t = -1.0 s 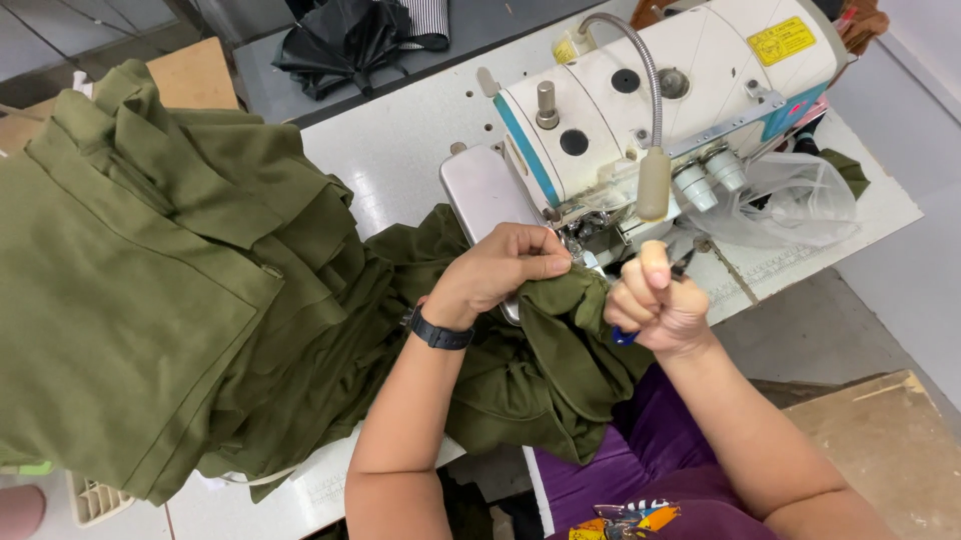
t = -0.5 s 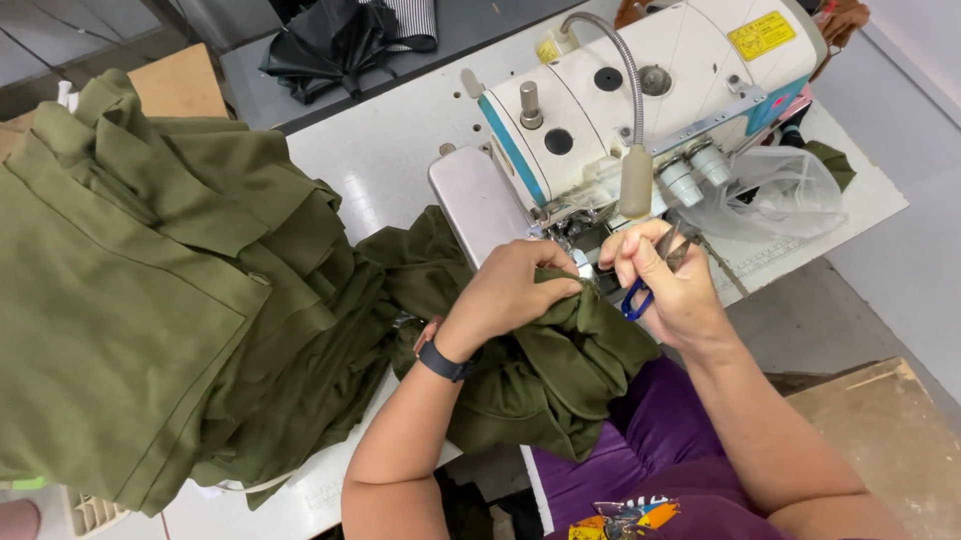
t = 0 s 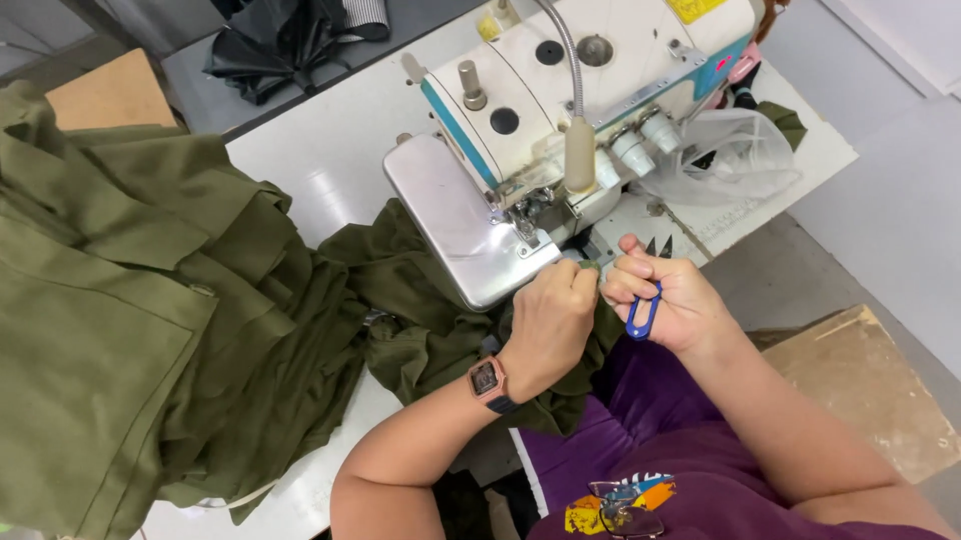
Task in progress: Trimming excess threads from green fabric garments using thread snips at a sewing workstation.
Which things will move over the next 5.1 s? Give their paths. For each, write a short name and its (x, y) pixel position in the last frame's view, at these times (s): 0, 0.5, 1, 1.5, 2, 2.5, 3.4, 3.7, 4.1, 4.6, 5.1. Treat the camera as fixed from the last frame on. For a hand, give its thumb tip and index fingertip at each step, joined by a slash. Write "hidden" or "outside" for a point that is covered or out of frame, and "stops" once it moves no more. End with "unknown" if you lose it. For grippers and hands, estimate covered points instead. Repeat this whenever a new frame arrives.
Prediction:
olive green garment: (458, 348) (457, 351) (541, 367) (514, 347) (506, 336) (502, 341) stops
blue-handled thread snips: (649, 291) (654, 317) (676, 282) (603, 246) (591, 239) (594, 234) (583, 238) (595, 247) (578, 239) (569, 256) (566, 275)
left hand: (586, 287)/(586, 287) (597, 275)/(599, 275) (592, 256)/(593, 250) (528, 235)/(532, 228) (486, 214)/(492, 214) (508, 227)/(509, 223) (502, 226)/(501, 212) stops
right hand: (631, 251)/(627, 237) (629, 277)/(632, 265) (641, 260)/(624, 244) (560, 236)/(558, 235) (548, 231)/(545, 226) (547, 227)/(546, 225) (544, 213)/(544, 218) (559, 222)/(556, 227) (538, 214)/(537, 218) (527, 231)/(528, 228) (525, 254)/(526, 243)

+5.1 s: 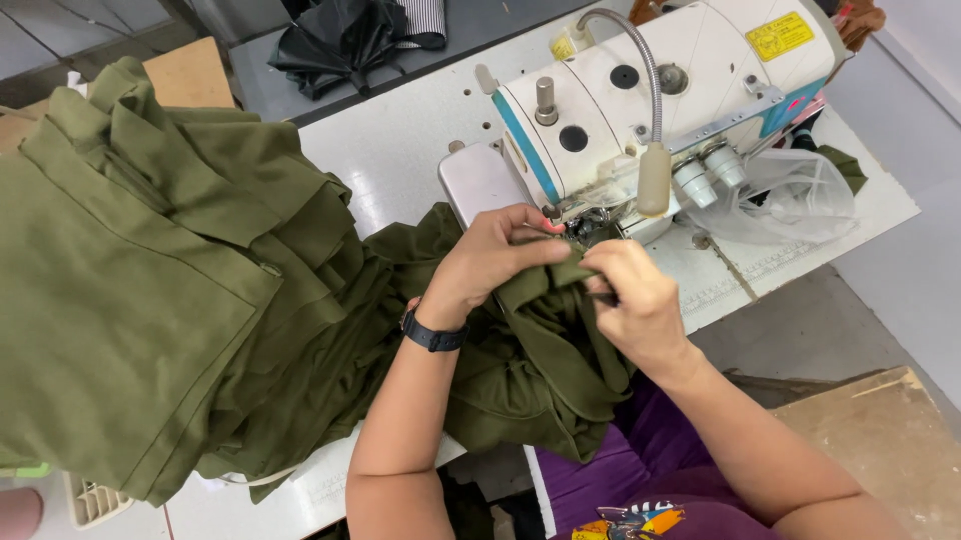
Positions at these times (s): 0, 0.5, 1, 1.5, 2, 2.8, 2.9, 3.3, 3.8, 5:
blue-handled thread snips: (611, 297) (634, 281) (626, 287) (605, 297) (623, 274) (624, 290) (614, 302) (603, 290) (592, 288) (592, 285)
left hand: (557, 245)/(554, 227) (569, 271)/(575, 257) (563, 267)/(558, 253) (553, 240)/(552, 247) (567, 251)/(569, 250) (537, 231)/(541, 237) (538, 233)/(544, 239) (548, 235)/(553, 242) (544, 225)/(549, 234) (546, 226)/(551, 234)
right hand: (572, 272)/(574, 261) (590, 260)/(589, 262) (585, 258)/(582, 252) (591, 256)/(587, 259) (583, 258)/(582, 259) (581, 297)/(595, 284) (577, 315)/(580, 297) (587, 265)/(576, 263) (571, 257)/(565, 253) (569, 257)/(564, 252)

